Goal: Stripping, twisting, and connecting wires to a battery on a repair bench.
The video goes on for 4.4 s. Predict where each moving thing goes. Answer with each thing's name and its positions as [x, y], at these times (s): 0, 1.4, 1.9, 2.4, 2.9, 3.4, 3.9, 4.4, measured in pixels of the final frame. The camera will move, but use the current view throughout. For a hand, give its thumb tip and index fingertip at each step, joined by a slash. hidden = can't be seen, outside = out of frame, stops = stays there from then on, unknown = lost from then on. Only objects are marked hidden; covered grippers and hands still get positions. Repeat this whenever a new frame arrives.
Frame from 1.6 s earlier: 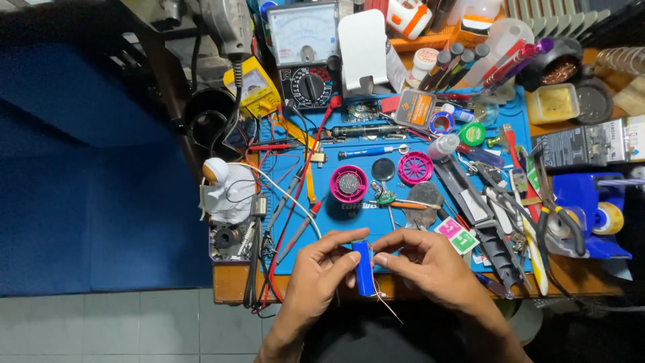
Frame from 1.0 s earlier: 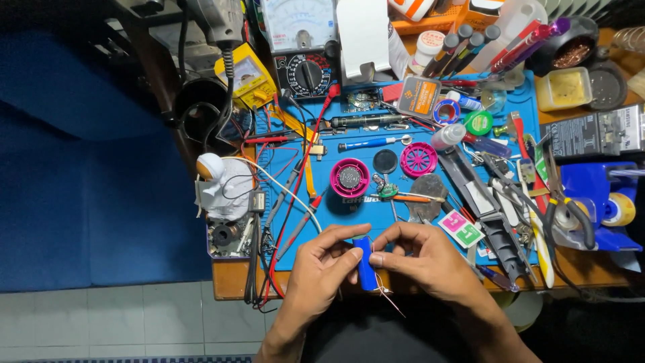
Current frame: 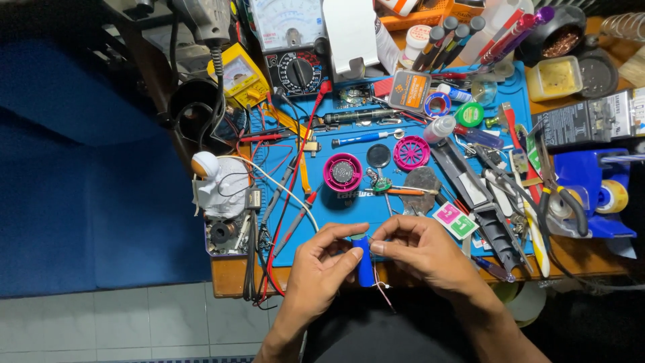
blue cylindrical battery: [364, 261] [355, 242] [353, 232] stops
tiny black-sleeved connector: hidden hidden hidden [435, 265] [401, 311] [392, 321] [394, 310] [396, 312]
thin pink wire: [377, 272] [382, 221] [379, 231] stops
left hand: [361, 250]/[367, 228] [349, 230]/[351, 214] [358, 218]/[356, 205] [360, 226]/[353, 212] [401, 319]/[403, 313] [390, 325]/[393, 322] [391, 315]/[391, 312] [394, 317]/[395, 320]
right hand: [372, 247]/[372, 244] [390, 234]/[379, 217] [434, 224]/[429, 205] [441, 270]/[440, 262] [414, 322]/[407, 311] [399, 331]/[397, 323] [389, 330]/[393, 292] [392, 331]/[397, 297]

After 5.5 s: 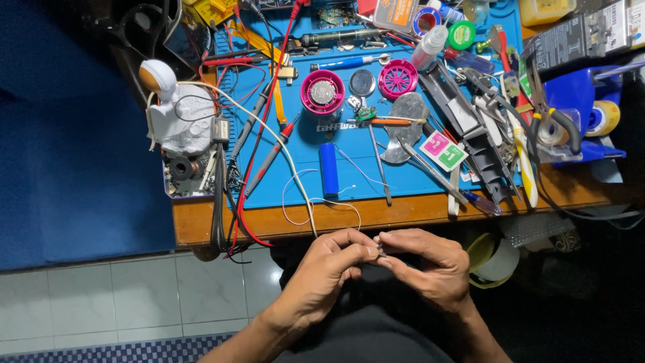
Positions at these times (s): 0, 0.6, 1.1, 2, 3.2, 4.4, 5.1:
tiny black-sleeved connector: [381, 250] [379, 248] [381, 252] [376, 237] [380, 242] [389, 254] [386, 251]
left hand: [375, 249]/[377, 251] [376, 249]/[377, 248] [379, 259]/[379, 259] [372, 237]/[376, 235] [375, 240]/[375, 240] [386, 260]/[382, 249] [384, 256]/[378, 247]
right hand: [380, 261]/[385, 236] [379, 260]/[382, 234] [386, 253]/[382, 245] [379, 246]/[377, 238] [378, 254]/[379, 236] [395, 258]/[391, 247] [391, 255]/[387, 245]

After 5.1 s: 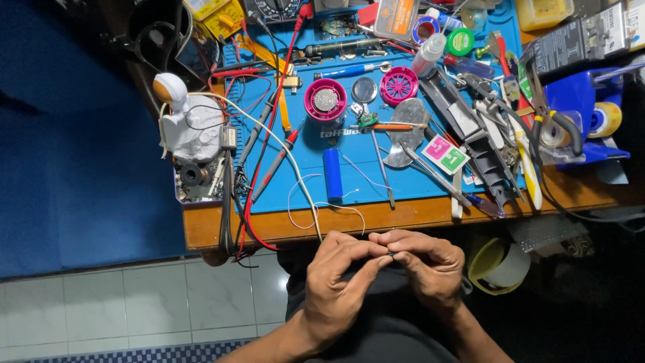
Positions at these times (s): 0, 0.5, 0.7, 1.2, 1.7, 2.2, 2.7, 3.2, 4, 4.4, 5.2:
grey tweezers with white sleeve: [432, 172] [432, 172] [432, 172] [432, 172] [432, 172] [432, 172] [442, 186] [425, 252] [420, 257] [420, 257] [412, 255]
tiny black-sleeved connector: [391, 254] [386, 249] [387, 249] [385, 249] [390, 241] [366, 230] [372, 238] [381, 244] stops
left hand: [389, 259]/[383, 250] [383, 254]/[381, 247] [387, 255]/[383, 246] [384, 255]/[378, 247] [385, 253]/[385, 241] [364, 236]/[372, 232] [370, 242]/[380, 241] [379, 248]/[384, 245] [381, 251]/[384, 247] stops
right hand: [396, 258]/[392, 248] [393, 250]/[388, 247] [396, 250]/[393, 248] [397, 249]/[392, 249] [393, 249]/[386, 252] [434, 211]/[445, 200] [458, 192]/[449, 178] [437, 268]/[422, 236] [433, 274]/[415, 243] [430, 274]/[414, 244] [421, 269]/[406, 246]

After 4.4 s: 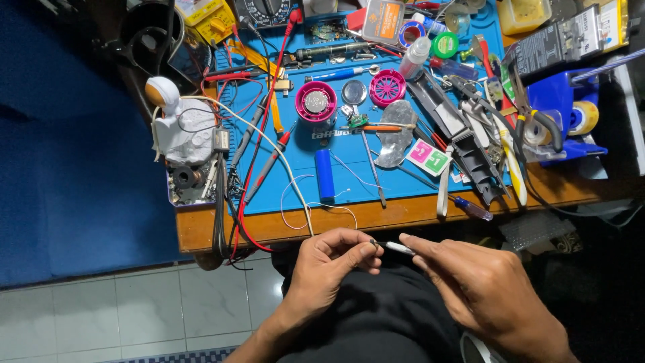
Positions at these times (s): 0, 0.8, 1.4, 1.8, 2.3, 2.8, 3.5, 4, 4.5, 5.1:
grey tweezers with white sleeve: [407, 250] [400, 248] [398, 252] [387, 259] [389, 257] [384, 253] [526, 201] [436, 196] [423, 157] [415, 153]
tiny black-sleeved connector: [375, 243] [372, 243] [373, 248] [361, 250] [364, 248] [358, 244] [363, 244] [367, 244] [387, 174] [386, 164]
left hand: [372, 247]/[375, 244] [369, 248]/[371, 247] [372, 251]/[372, 255] [359, 253]/[361, 265] [365, 249]/[360, 262] [359, 249]/[352, 261] [354, 259]/[346, 271] [368, 250]/[365, 253] [384, 176]/[379, 181] [379, 157]/[372, 166]
right hand: [417, 267]/[401, 238] [408, 262]/[394, 240] [400, 265]/[394, 240] [389, 270]/[382, 244] [389, 268]/[385, 245] [383, 264]/[380, 242] [527, 207]/[531, 194] [435, 207]/[435, 189] [421, 162]/[422, 149] [414, 168]/[411, 154]

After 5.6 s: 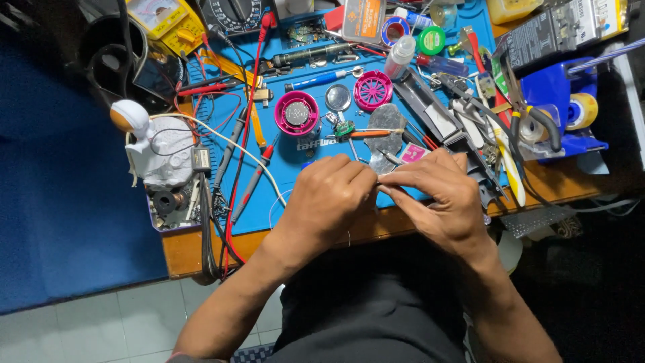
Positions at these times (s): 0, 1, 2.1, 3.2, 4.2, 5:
tiny black-sleeved connector: [378, 184] [415, 204] [394, 200] [390, 199] [379, 199] [366, 199]
left hand: [369, 179]/[366, 185] [368, 214]/[363, 194] [367, 196]/[363, 198] [368, 198]/[364, 197] [364, 198]/[364, 197] [360, 205]/[364, 191]
right hand: [386, 186]/[380, 183] [423, 204]/[422, 200] [402, 198]/[400, 196] [396, 198]/[396, 194] [383, 200]/[384, 195] [371, 202]/[373, 194]

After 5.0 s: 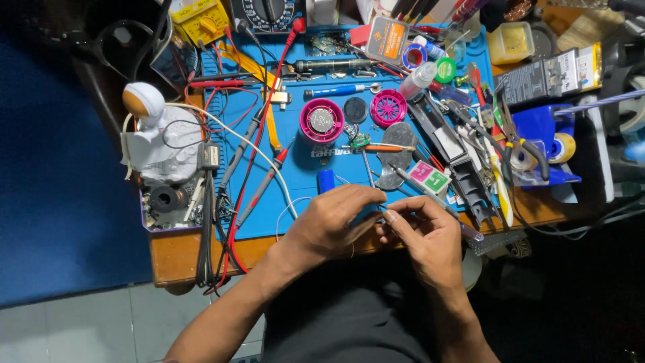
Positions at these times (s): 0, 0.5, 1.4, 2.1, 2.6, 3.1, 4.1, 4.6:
tiny black-sleeved connector: [384, 210] [391, 210] [395, 204] [414, 192] [410, 204] [409, 202] stops
left hand: [381, 215]/[390, 201] [377, 207]/[388, 209] [382, 209]/[396, 202] [383, 205]/[378, 191] [385, 201]/[389, 192] stops
right hand: [389, 212]/[390, 205] [392, 215]/[396, 197] [400, 206]/[399, 203] [416, 193]/[414, 186] [419, 197]/[411, 197] [413, 201]/[412, 199] stops

